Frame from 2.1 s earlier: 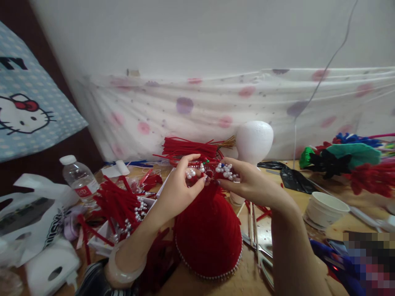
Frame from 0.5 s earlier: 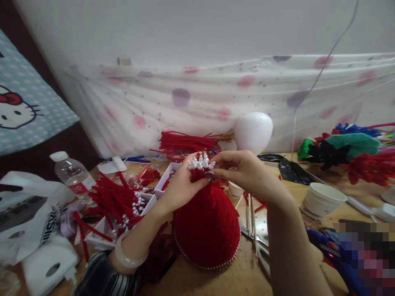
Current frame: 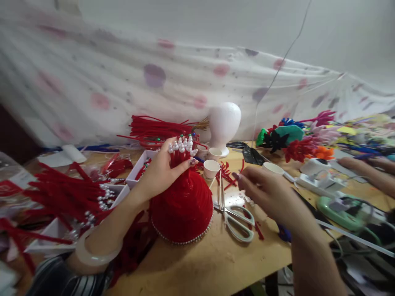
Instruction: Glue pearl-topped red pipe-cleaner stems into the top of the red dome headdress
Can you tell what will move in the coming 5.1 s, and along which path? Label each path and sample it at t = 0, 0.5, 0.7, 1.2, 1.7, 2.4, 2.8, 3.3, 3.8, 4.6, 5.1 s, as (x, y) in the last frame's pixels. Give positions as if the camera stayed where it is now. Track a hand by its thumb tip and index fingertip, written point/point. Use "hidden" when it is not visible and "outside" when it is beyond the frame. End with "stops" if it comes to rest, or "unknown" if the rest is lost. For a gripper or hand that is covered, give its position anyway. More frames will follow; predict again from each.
thin wooden stick: (222, 191) (222, 191) (230, 196) (220, 216) (215, 201) (230, 187) (228, 179) (224, 172) stops
left hand: (193, 159)/(185, 141) (188, 160)/(182, 136) (187, 160)/(181, 134) (191, 160)/(182, 141) (194, 159)/(185, 151) (194, 158)/(184, 150) (196, 158)/(189, 151) (195, 158)/(188, 152) stops
right hand: (233, 177)/(240, 189) (225, 192)/(221, 191) (238, 191)/(227, 186) (234, 195)/(222, 196) (221, 192)/(209, 202) (224, 185)/(217, 193) (219, 165)/(212, 179) (215, 176)/(212, 177) (215, 175)/(212, 180) (215, 173)/(216, 190) (215, 174)/(218, 190)

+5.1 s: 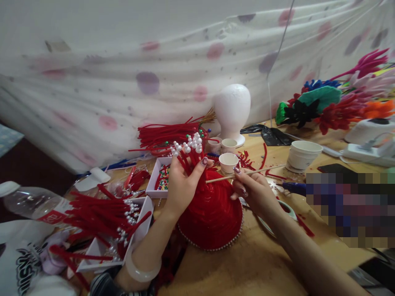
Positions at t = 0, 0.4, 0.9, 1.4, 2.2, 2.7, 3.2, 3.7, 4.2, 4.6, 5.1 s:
thin wooden stick: (241, 175) (239, 178) (254, 176) (235, 179) (210, 177) (222, 171) (229, 181) (228, 180) (253, 162) (259, 153) (255, 169)
left hand: (206, 159)/(199, 155) (205, 159)/(196, 154) (206, 161)/(192, 147) (198, 157)/(186, 149) (197, 159)/(189, 149) (199, 158)/(188, 153) (202, 157)/(190, 154) (201, 157)/(194, 157) (200, 159)/(191, 158) (205, 160)/(207, 163) (200, 171)/(207, 163)
right hand: (233, 171)/(241, 188) (237, 170)/(241, 185) (249, 170)/(255, 185) (236, 172)/(246, 192) (208, 168)/(222, 182) (222, 162)/(235, 178) (234, 163)/(246, 184) (236, 163)/(247, 184) (262, 154)/(247, 173) (254, 156)/(251, 152) (244, 174)/(240, 164)

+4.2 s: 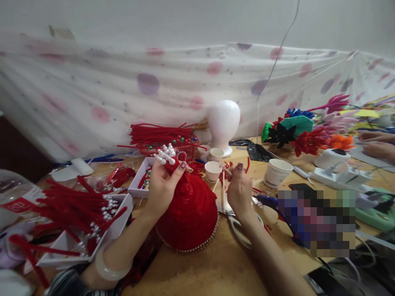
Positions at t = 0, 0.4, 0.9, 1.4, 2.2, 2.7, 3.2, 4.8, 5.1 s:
thin wooden stick: (233, 172) (241, 164) (236, 179) stops
left hand: (184, 162)/(177, 160) (188, 163)/(190, 167) (183, 173)/(190, 167) (182, 172)/(189, 168) (182, 173)/(185, 174) (165, 184)/(153, 173) (130, 215)/(133, 205) outside outside
right hand: (239, 165)/(226, 181) (235, 166)/(233, 163) (223, 182)/(221, 172) (196, 202)/(191, 184) (205, 203)/(196, 186) (219, 190)/(213, 188) (230, 193)/(231, 214) (221, 260)/(207, 246) (220, 276)/(218, 286)

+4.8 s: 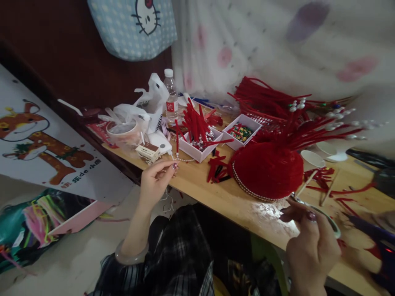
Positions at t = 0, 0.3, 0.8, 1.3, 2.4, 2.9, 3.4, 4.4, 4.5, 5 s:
bunch of pearl-topped red pipe cleaners: hidden hidden hidden hidden hidden (177, 124) (266, 181) (287, 195) (273, 188) (250, 172)
left hand: (175, 166)/(178, 163) (176, 170)/(178, 167) (221, 161)/(222, 159) (223, 183)/(228, 178) (219, 141)/(226, 137) (180, 127)/(175, 121) (278, 188)/(306, 188) (306, 199)/(304, 206) (289, 190)/(288, 197) (265, 175)/(263, 181)
right hand: (307, 214)/(287, 201) (296, 220)/(282, 225) (322, 188)/(309, 201) (310, 198)/(303, 213) (332, 190)/(318, 190) (324, 199)/(303, 215) (306, 211)/(280, 210) (321, 216)/(308, 210) (317, 206)/(311, 198) (319, 200)/(312, 201)

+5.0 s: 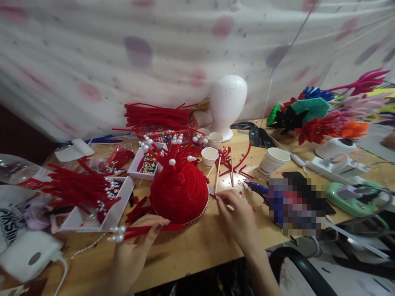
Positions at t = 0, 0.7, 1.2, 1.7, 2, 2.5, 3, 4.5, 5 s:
bunch of pearl-topped red pipe cleaners: (144, 231) (155, 220) (152, 214) (151, 233) (153, 238) (155, 233) (146, 217) (161, 159) (162, 159)
left hand: (161, 221)/(167, 223) (174, 212)/(177, 214) (174, 212)/(177, 211) (176, 216)/(182, 218) (179, 218)/(184, 217) (181, 216)/(185, 215) (170, 201)/(172, 201) (166, 168)/(172, 165) (165, 168)/(172, 164)
right hand: (219, 197)/(217, 200) (191, 225)/(185, 226) (182, 217)/(182, 222) (184, 218)/(183, 227) (187, 219)/(184, 227) (190, 215)/(189, 225) (198, 210)/(198, 227) (201, 198)/(200, 203) (170, 196)/(165, 186)

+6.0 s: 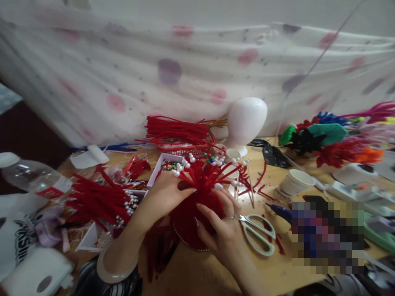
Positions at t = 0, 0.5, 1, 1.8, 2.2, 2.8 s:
bunch of pearl-topped red pipe cleaners: (186, 178) (181, 178) (161, 203) (212, 247) (212, 245) (202, 231)
blue hot glue gun: (297, 223) (304, 227) (326, 244) (292, 249) (293, 250) (298, 264)
left hand: (195, 188)/(201, 188) (195, 188)/(195, 188) (197, 200)/(199, 201) (258, 254)/(261, 263) (255, 245)/(254, 253) (230, 234)/(230, 230)
right hand: (205, 218)/(199, 208) (308, 240)/(325, 243) (309, 243)/(306, 235) (260, 270)/(255, 256) (250, 256)/(246, 236) (310, 280)/(280, 277)

